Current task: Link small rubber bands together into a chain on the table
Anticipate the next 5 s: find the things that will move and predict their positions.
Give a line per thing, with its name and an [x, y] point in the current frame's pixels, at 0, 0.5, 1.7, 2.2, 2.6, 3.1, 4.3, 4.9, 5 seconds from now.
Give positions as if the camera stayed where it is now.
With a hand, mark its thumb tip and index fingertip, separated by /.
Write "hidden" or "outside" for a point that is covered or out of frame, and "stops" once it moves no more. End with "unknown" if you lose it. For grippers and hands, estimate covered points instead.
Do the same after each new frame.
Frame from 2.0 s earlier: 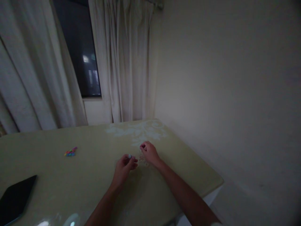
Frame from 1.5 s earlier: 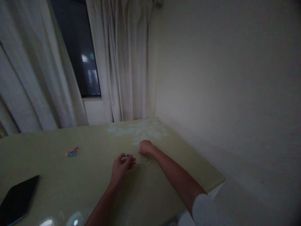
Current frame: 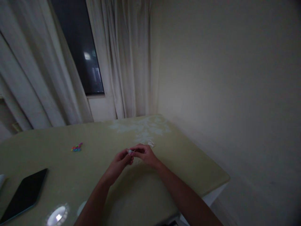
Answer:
bunch of teal rubber bands: [130, 152] [132, 150] [138, 148] [141, 145] [136, 146] hidden hidden hidden hidden
left hand: [133, 152]/[133, 156] [136, 153]/[135, 157] [142, 153]/[140, 154] [144, 148]/[141, 150] [137, 146]/[134, 149] [121, 157]/[119, 155] [123, 161]/[123, 157] [130, 157]/[129, 153] [137, 156]/[136, 151]
right hand: [131, 154]/[130, 150] [133, 153]/[132, 149] [139, 149]/[141, 149] [141, 147]/[143, 148] [136, 147]/[138, 149] [142, 145]/[141, 146] [145, 152]/[145, 153] stops

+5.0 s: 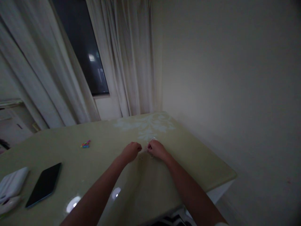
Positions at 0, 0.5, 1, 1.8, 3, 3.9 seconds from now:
bunch of pink rubber bands: hidden hidden [137, 151] [138, 149] [135, 148] [134, 146]
left hand: [141, 153]/[140, 148] [146, 147]/[145, 144] [141, 148]/[141, 148] [140, 149]/[137, 149] [136, 146]/[134, 145] [134, 146]/[133, 145]
right hand: [148, 150]/[148, 151] [149, 147]/[147, 147] [144, 145]/[144, 145] [153, 149]/[152, 149] [146, 148]/[144, 149] [146, 150]/[147, 150]

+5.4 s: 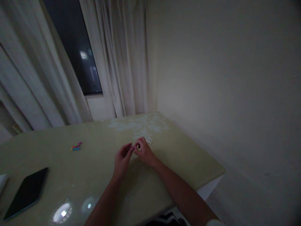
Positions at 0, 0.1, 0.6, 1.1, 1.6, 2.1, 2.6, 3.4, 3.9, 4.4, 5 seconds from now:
bunch of pink rubber bands: [133, 146] [134, 146] [127, 144] [118, 148] [119, 151] stops
bunch of yellow rubber bands: hidden hidden hidden [130, 157] [130, 157] [130, 157] [130, 157] [133, 155] [135, 154] [133, 152] [135, 148]
left hand: [134, 148]/[132, 145] [134, 148]/[132, 144] [127, 143]/[127, 141] [121, 149]/[120, 147] [121, 151]/[120, 150] [121, 151]/[120, 150] [121, 153]/[120, 151] [133, 151]/[132, 146] [137, 150]/[139, 150] [138, 150]/[137, 152] [135, 147]/[137, 149]
right hand: [133, 148]/[135, 147] [134, 148]/[135, 147] [135, 144]/[134, 144] [138, 142]/[137, 141] [145, 137]/[144, 136] [146, 137]/[145, 136] [145, 146]/[144, 146] [144, 150]/[142, 149] [143, 154]/[141, 154] [142, 147]/[141, 147] [136, 147]/[137, 147]

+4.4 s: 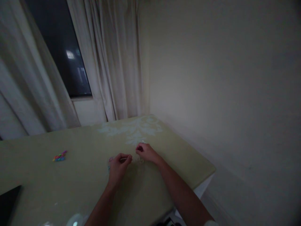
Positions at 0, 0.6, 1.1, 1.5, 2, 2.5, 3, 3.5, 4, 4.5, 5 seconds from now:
bunch of yellow rubber bands: [127, 158] [129, 153] [129, 153] [130, 154] [128, 154] [129, 154] [133, 154] [130, 154] [130, 154] [129, 155] [130, 165]
right hand: [137, 152]/[135, 152] [130, 153]/[131, 152] [129, 153]/[131, 152] [130, 154]/[131, 152] [138, 156]/[139, 155] [142, 164]/[142, 163] [135, 152]/[136, 155] [132, 153]/[134, 154] [131, 156]/[128, 154] [129, 155]/[131, 155] [133, 164]/[134, 163]

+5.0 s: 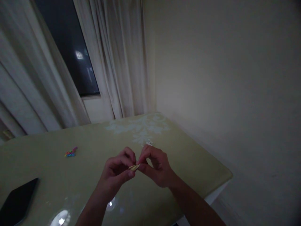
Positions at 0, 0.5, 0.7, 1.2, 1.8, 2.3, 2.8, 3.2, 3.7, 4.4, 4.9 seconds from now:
bunch of yellow rubber bands: [134, 168] [135, 168] [132, 162] [138, 172] [133, 167] [131, 165] [131, 165] [131, 161] hidden hidden hidden
left hand: [135, 172]/[133, 172] [135, 173]/[132, 172] [132, 163]/[129, 165] [137, 172]/[138, 173] [135, 167]/[135, 171] [133, 166]/[134, 169] [134, 167]/[136, 167] [131, 160]/[133, 164] [123, 156]/[121, 155] [125, 158]/[126, 153] [126, 155]/[125, 151]
right hand: [138, 168]/[139, 166] [140, 170]/[141, 168] [141, 159]/[142, 159] [148, 156]/[147, 158] [140, 168]/[140, 168] [142, 165]/[142, 165] [135, 169]/[135, 167] [135, 162]/[135, 163] [144, 149]/[143, 148] [143, 149]/[142, 149] [148, 156]/[147, 156]

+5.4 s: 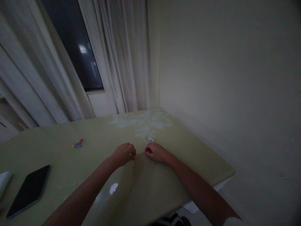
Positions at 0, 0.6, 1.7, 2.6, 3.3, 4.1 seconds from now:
bunch of tan rubber bands: [142, 154] [140, 154] [141, 145] [122, 150] hidden hidden
small clear plastic box: [123, 156] [123, 156] [123, 156] [123, 156] [131, 160] [132, 159]
left hand: [135, 156]/[133, 153] [139, 156]/[138, 153] [141, 144]/[141, 146] [123, 157]/[120, 142] [128, 165]/[128, 148] [131, 164]/[132, 152]
right hand: [146, 153]/[146, 152] [143, 152]/[142, 152] [141, 142]/[142, 147] [125, 151]/[126, 151] [146, 143]/[147, 138] [134, 166]/[131, 158]

